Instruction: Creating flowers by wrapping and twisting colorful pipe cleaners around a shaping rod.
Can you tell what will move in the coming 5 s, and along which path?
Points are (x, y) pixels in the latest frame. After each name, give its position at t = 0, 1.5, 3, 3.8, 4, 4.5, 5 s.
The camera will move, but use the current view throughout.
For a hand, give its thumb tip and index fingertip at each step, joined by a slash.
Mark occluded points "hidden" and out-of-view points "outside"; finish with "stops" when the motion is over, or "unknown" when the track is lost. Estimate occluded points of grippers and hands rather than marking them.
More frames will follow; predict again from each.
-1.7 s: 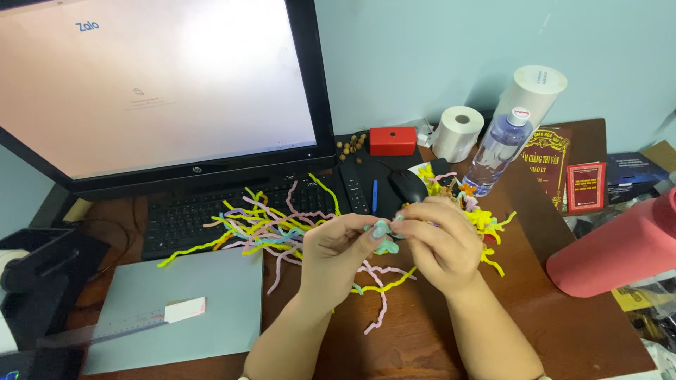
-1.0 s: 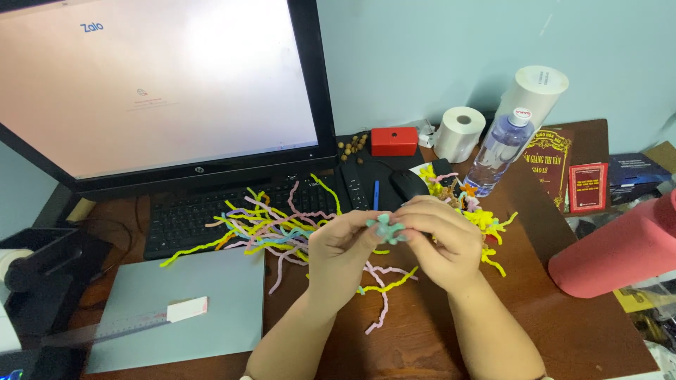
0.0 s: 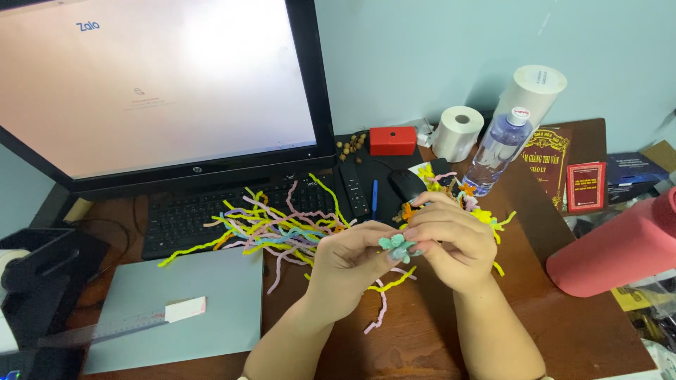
mint green pipe cleaner flower: (397, 247) (390, 246) (402, 270) (407, 259) (404, 255) (398, 236) (394, 241)
left hand: (398, 255)/(405, 241) (389, 251)/(395, 237) (398, 265)/(413, 269) (406, 266)/(407, 251) (398, 261)/(404, 251) (395, 254)/(392, 230) (392, 247)/(390, 232)
right hand: (417, 243)/(410, 236) (413, 242)/(408, 242) (411, 270)/(412, 267) (431, 255)/(423, 246) (425, 255)/(422, 250) (418, 240)/(419, 241) (412, 240)/(411, 242)

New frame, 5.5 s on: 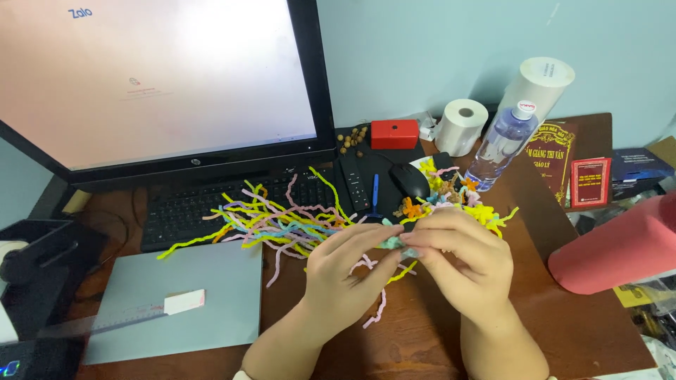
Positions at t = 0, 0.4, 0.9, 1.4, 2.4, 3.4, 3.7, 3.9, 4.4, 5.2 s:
mint green pipe cleaner flower: (396, 242) (393, 238) (398, 246) (399, 247) (396, 250) (408, 290) (409, 294) (408, 293) (394, 258) (398, 246)
left hand: (398, 249)/(397, 232) (387, 243)/(390, 229) (388, 246)/(398, 241) (398, 253)/(401, 244) (395, 257)/(395, 244) (409, 304)/(416, 285) (410, 310)/(418, 295) (411, 308)/(416, 290) (401, 264)/(399, 251) (384, 251)/(397, 240)
right hand: (415, 242)/(406, 241) (412, 233)/(410, 236) (420, 242)/(413, 243) (426, 246)/(418, 237) (424, 251)/(413, 248) (427, 290)/(412, 284) (433, 289)/(414, 287) (429, 286)/(414, 285) (410, 259)/(406, 253) (408, 252)/(405, 249)

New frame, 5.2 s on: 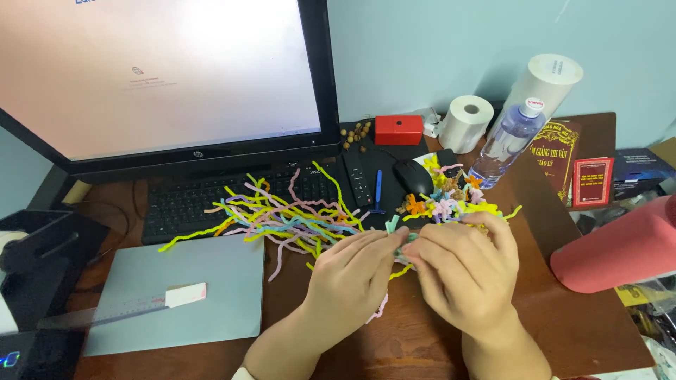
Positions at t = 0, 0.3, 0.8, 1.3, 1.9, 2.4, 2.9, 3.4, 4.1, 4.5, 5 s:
mint green pipe cleaner flower: (405, 243) (400, 240) (403, 242) (401, 241) (413, 243) (413, 240) (422, 247) (456, 195) (458, 211) stops
light pink pipe cleaner: (382, 303) (382, 303) (382, 303) (382, 303) (382, 303) (382, 303) (382, 303) (382, 303) (405, 276) (405, 227) (396, 219)
yellow pipe cleaner: (398, 273) (398, 273) (398, 273) (398, 273) (398, 273) (398, 273) (398, 273) (398, 273) (398, 273) (388, 255) (363, 274)
left hand: (389, 247)/(403, 236) (398, 246)/(401, 233) (389, 247)/(400, 237) (385, 244)/(407, 226) (397, 252)/(412, 230) (402, 259)/(409, 223) (399, 281)/(419, 244) (370, 254)/(383, 231) (388, 242)/(388, 205) (377, 222)/(386, 194) (346, 199)/(346, 197)
right hand: (415, 249)/(411, 246) (416, 247)/(420, 242) (410, 244)/(412, 248) (424, 249)/(429, 227) (421, 241)/(424, 232) (427, 235)/(422, 226) (424, 243)/(428, 245) (471, 204)/(472, 196) (384, 243)/(385, 243) (397, 213)/(385, 209) (383, 236)/(376, 238)

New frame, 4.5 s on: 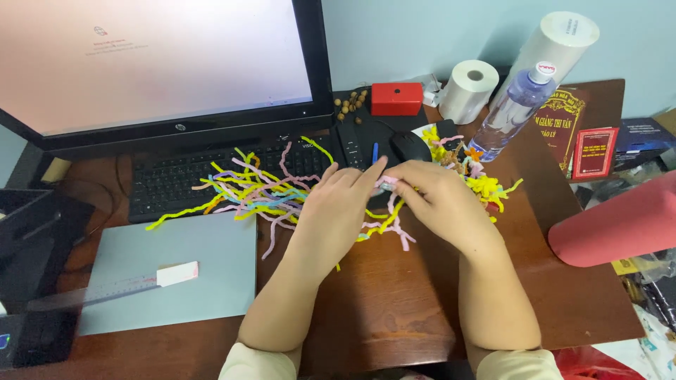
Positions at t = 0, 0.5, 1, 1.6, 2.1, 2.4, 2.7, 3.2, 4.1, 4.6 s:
light pink pipe cleaner: (392, 195) (378, 188) (388, 194) (460, 198) (466, 224) (458, 230) (461, 230) (501, 221) (347, 200) (369, 213)
yellow pipe cleaner: (378, 227) (352, 247) (377, 267) stops
left hand: (371, 193)/(380, 163) (337, 169)/(337, 167) (316, 169)/(320, 167) (379, 207)/(387, 203) (400, 241)/(402, 272) (400, 239)/(411, 235) (402, 243)/(411, 240) (399, 227)/(406, 229) (369, 183)/(376, 175) (377, 189)/(382, 180)
right hand: (391, 183)/(378, 179) (377, 207)/(370, 209) (412, 176)/(392, 150) (413, 200)/(395, 190) (438, 201)/(424, 200) (449, 203)/(425, 208) (434, 207)/(417, 209) (437, 203)/(430, 208) (381, 203)/(382, 199) (405, 212)/(399, 211)

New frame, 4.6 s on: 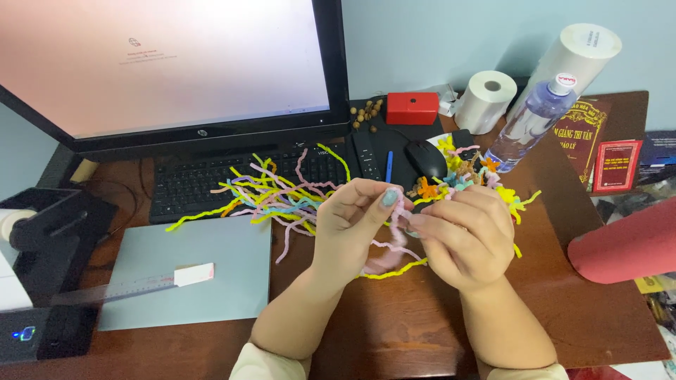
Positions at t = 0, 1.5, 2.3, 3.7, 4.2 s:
light pink pipe cleaner: (397, 224) (410, 212) (405, 215) (429, 173) (424, 200)
left hand: (391, 198)/(397, 189) (407, 190)/(418, 189) (410, 196)/(417, 186) (409, 199)/(412, 190) (410, 208)/(414, 207)
right hand: (420, 222)/(414, 220) (437, 199)/(426, 199) (427, 202)/(421, 204) (464, 186)/(451, 186) (440, 184)/(431, 187)

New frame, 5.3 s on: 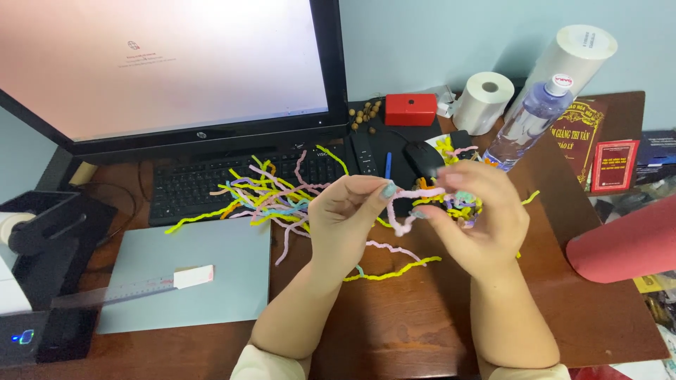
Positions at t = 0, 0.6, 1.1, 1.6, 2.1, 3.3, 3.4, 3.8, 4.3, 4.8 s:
light pink pipe cleaner: (398, 216) (398, 226) (430, 216) (443, 191) (446, 210) (399, 208) (397, 206) (390, 216) (399, 236) (421, 224)
left hand: (389, 192)/(387, 179) (393, 194)/(355, 143) (400, 201)/(343, 148) (411, 223)/(408, 197) (405, 211)/(410, 205) (380, 196)/(385, 190) (378, 193)/(379, 185) (374, 197)/(346, 179) (392, 206)/(364, 182) (394, 212)/(368, 197)
right hand: (420, 200)/(442, 184) (416, 196)/(407, 201) (407, 204)/(405, 202) (409, 211)/(413, 206) (443, 218)/(434, 214) (404, 231)/(387, 211) (402, 252)/(380, 210) (466, 231)/(454, 230) (428, 223)/(408, 215) (408, 217)/(412, 216)

